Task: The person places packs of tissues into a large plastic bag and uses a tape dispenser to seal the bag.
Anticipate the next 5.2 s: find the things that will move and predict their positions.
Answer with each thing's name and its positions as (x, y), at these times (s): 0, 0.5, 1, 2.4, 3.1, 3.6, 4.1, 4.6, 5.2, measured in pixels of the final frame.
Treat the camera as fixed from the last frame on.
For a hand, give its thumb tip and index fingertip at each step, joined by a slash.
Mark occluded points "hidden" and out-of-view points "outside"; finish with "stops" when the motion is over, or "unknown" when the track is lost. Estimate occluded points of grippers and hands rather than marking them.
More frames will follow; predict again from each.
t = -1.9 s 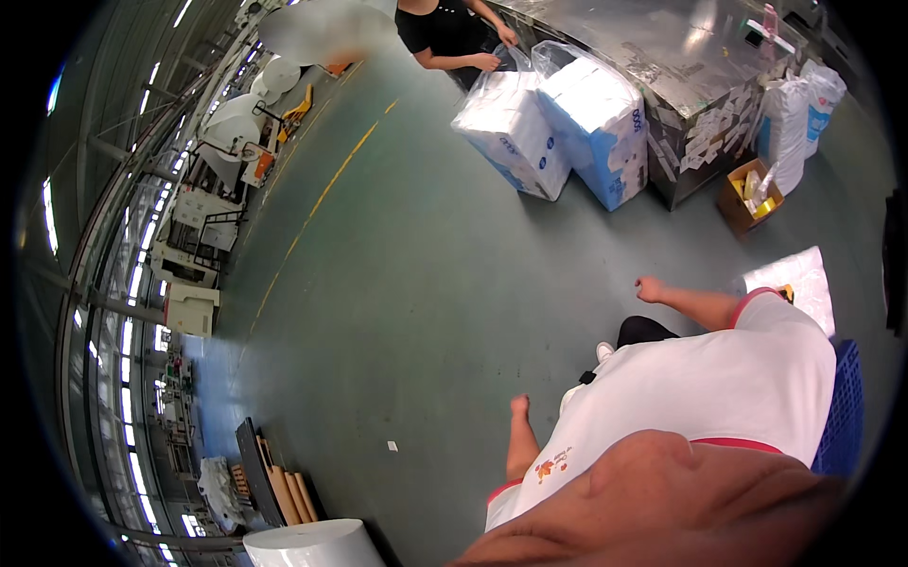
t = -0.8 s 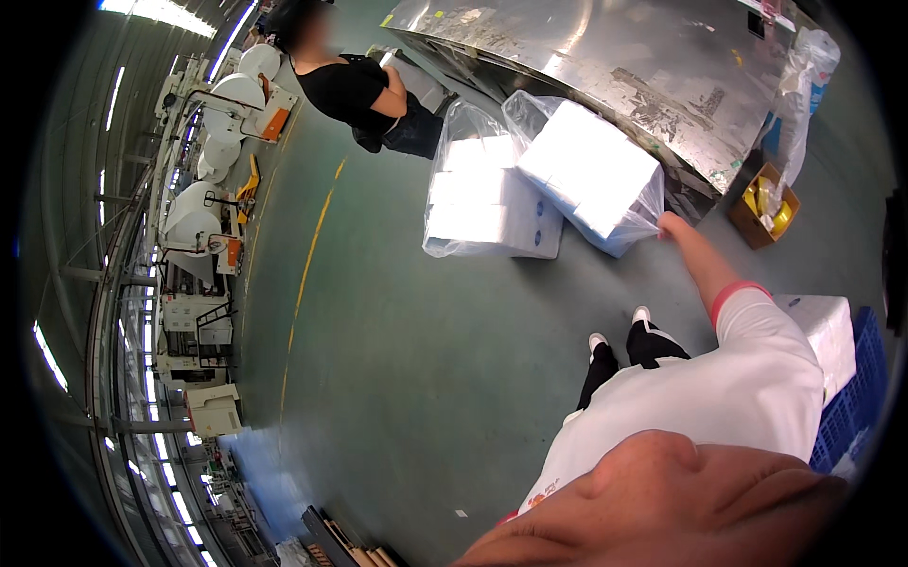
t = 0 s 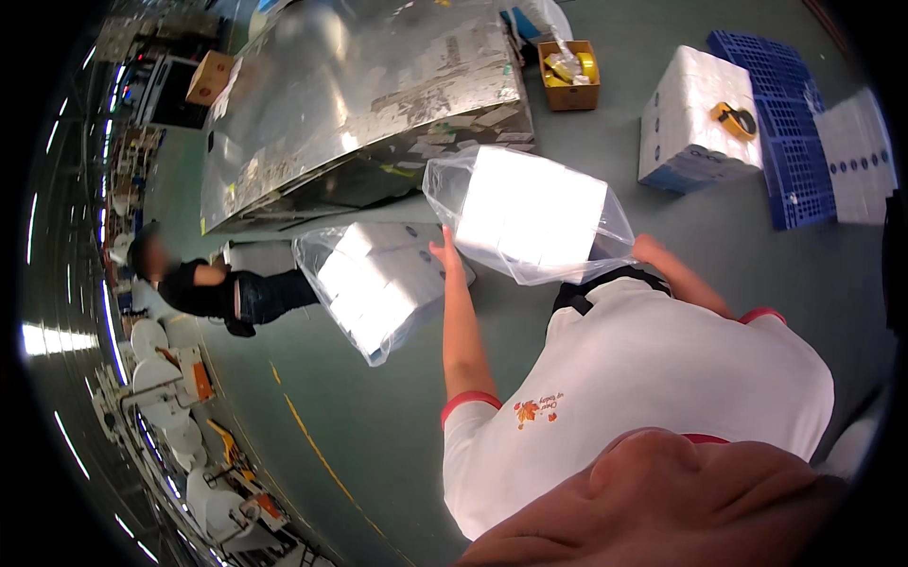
large plastic bag of tissue packs with blue print: (531, 214) (601, 222) (640, 213) (633, 206) (630, 204) (636, 205) (629, 199) (623, 210) (628, 208)
left hand: (453, 226)/(434, 240) (516, 178)/(524, 182) (534, 244)/(545, 249) (559, 248)/(561, 251) (550, 187)/(556, 206) (516, 214)/(516, 210) (603, 242)/(606, 226) (618, 210)/(630, 195) (623, 252)/(637, 235)
right hand: (637, 252)/(638, 253) (682, 279)/(680, 279) (704, 195)/(703, 198) (701, 263)/(701, 271) (686, 168)/(678, 186) (734, 194)/(722, 187) (662, 239)/(652, 243) (654, 196)/(644, 196) (687, 231)/(678, 233)

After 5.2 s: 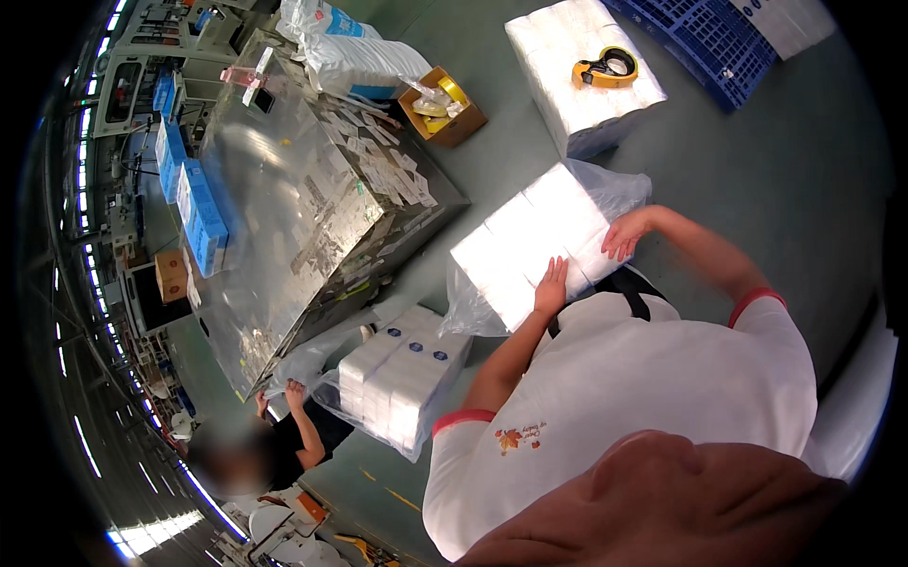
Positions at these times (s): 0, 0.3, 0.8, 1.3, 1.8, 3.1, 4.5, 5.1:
yellow tape dispenser: (606, 68) (600, 70) (588, 127) (568, 238) (567, 244) (636, 332) (573, 318) (524, 311)
left hand: (558, 284)/(564, 259) (560, 285)/(560, 262) (553, 207)/(522, 182) (521, 185)/(523, 187) (525, 175)/(521, 174) (585, 277)/(582, 251) (520, 253)/(521, 251) (488, 215)/(471, 211)
right hand: (605, 239)/(599, 241) (612, 79)/(614, 69) (605, 150)/(605, 128) (584, 271)/(591, 266) (571, 267)/(575, 274) (635, 339)/(637, 347) (578, 338)/(586, 337) (524, 326)/(533, 335)

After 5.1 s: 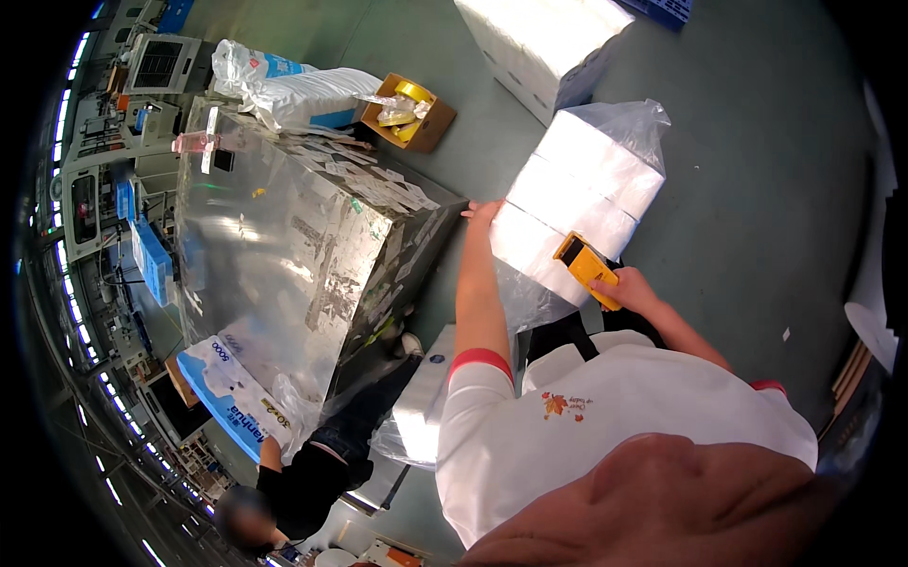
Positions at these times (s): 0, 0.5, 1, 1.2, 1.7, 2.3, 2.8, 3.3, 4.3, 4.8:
yellow tape dispenser: (590, 269) (595, 255) (649, 297) (625, 277) (609, 234) (604, 241) (514, 246) (547, 257) (551, 185) (545, 184)
left hand: (500, 197)/(480, 200) (596, 303)/(597, 282) (582, 292)/(580, 259) (578, 295)/(578, 260) (536, 297)/(525, 308) (548, 233)/(553, 229) (603, 255)/(589, 227) (510, 284)/(501, 269) (513, 243)/(517, 249) (672, 180)/(670, 175)
right hand: (595, 286)/(605, 293) (598, 262)/(607, 274) (647, 302)/(654, 309) (625, 282)/(635, 285) (609, 265)/(624, 259) (607, 256)/(612, 256) (543, 271)/(546, 252) (580, 270)/(573, 249) (556, 192)/(574, 168) (538, 189)/(561, 175)

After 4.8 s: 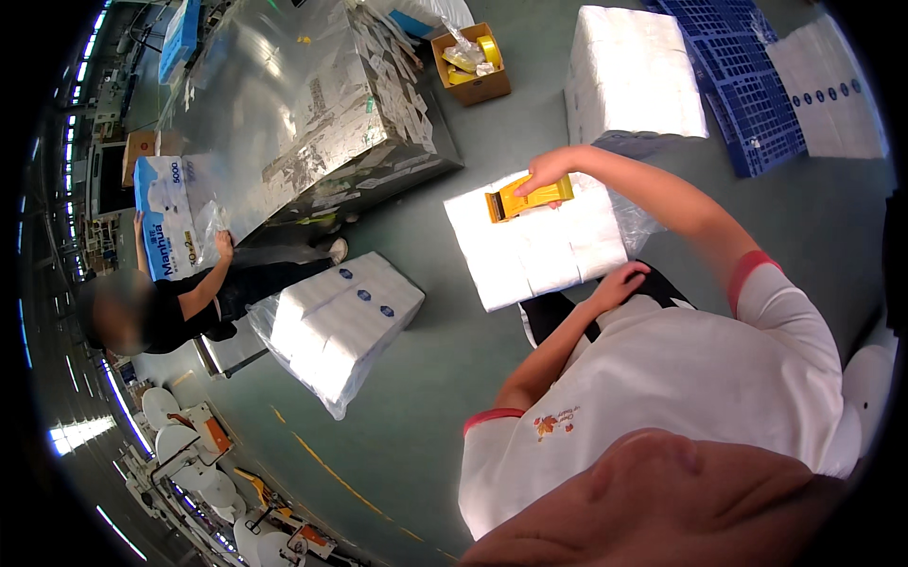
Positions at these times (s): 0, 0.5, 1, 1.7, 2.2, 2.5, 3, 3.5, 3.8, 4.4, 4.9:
yellow tape dispenser: (528, 197) (535, 220) (652, 176) (638, 216) (578, 234) (566, 231) (582, 242) (649, 207) (636, 215) (613, 251) (557, 285)
left hand: (632, 274)/(635, 269) (593, 230)/(569, 212) unknown
right hand: (518, 197)/(546, 200) (532, 228)/(552, 216) (653, 185)/(666, 184) (658, 237)/(661, 224) (587, 237)/(603, 234) (558, 233)/(583, 229) (586, 245)/(609, 240) (648, 212)/(661, 211) (624, 224)/(636, 222) (634, 269)/(643, 257) (578, 299)/(588, 287)

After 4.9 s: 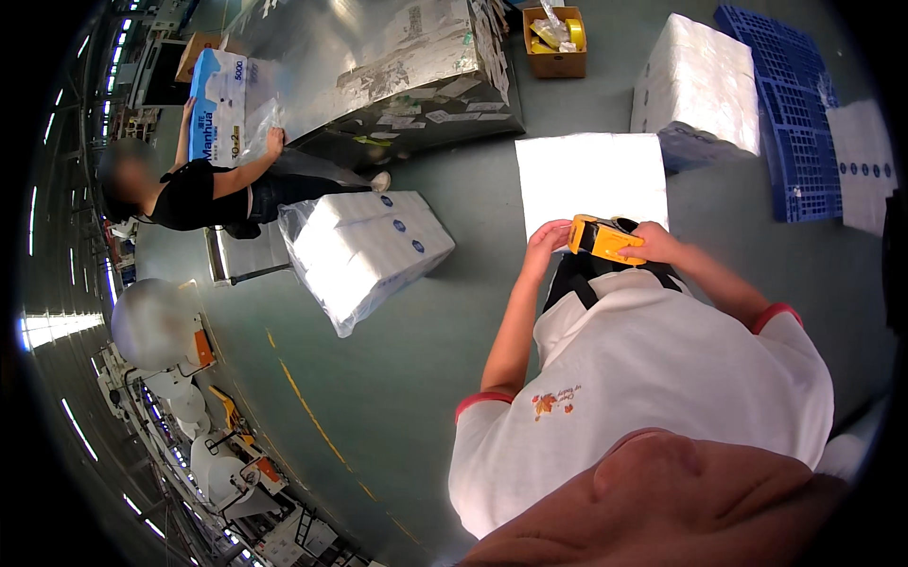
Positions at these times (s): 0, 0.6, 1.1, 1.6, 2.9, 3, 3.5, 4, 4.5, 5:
yellow tape dispenser: (606, 238) (573, 249) (585, 222) (591, 220) (737, 251) (741, 255) (654, 205) (629, 214) (628, 216) (632, 221)
left hand: (559, 229)/(568, 221) (528, 229)/(519, 218) (534, 218)/(502, 222) (514, 220)/(508, 221) (681, 228)/(681, 215) (660, 205)/(659, 183) (578, 219)/(565, 203) (344, 312)/(358, 324) (398, 312)/(398, 306) (437, 301)/(435, 303)
right hand: (623, 255)/(632, 249) (586, 256)/(603, 259) (584, 225)/(610, 227) (586, 228)/(609, 228) (729, 249)/(734, 264) (735, 251)/(737, 268) (647, 226)/(662, 227) (644, 227)/(654, 206) (628, 241)/(627, 232) (609, 260)/(608, 260)

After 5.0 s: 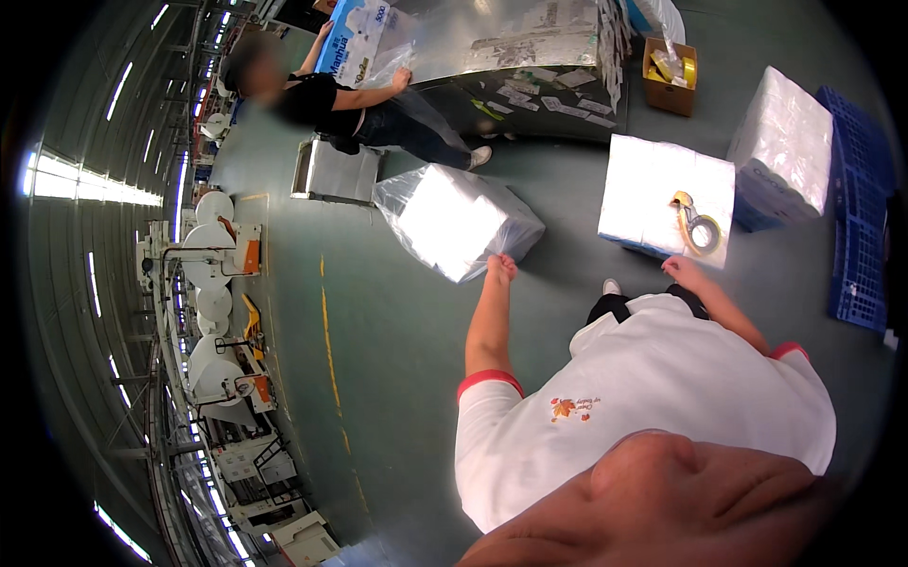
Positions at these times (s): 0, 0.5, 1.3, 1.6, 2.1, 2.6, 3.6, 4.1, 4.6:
large plastic bag of tissue packs with round logos: (460, 220) (532, 299) (645, 355) (679, 372) (764, 333) (797, 311) (789, 287) (786, 283) (794, 306)
left hand: (501, 257)/(500, 257) (598, 342)/(596, 344) (729, 391)/(732, 395) (775, 363)/(781, 368) (852, 287)/(862, 296) (831, 345)/(823, 339) (758, 340)/(746, 330) (745, 339)/(747, 322) (757, 374)/(759, 378)
right hand: (667, 267)/(666, 268) (749, 308)/(748, 308) (717, 402)/(716, 410) (762, 380)/(764, 386) (831, 300)/(834, 305) (865, 307)/(872, 305) (866, 289)/(868, 268) (876, 263)/(874, 256) (873, 318)/(872, 317)

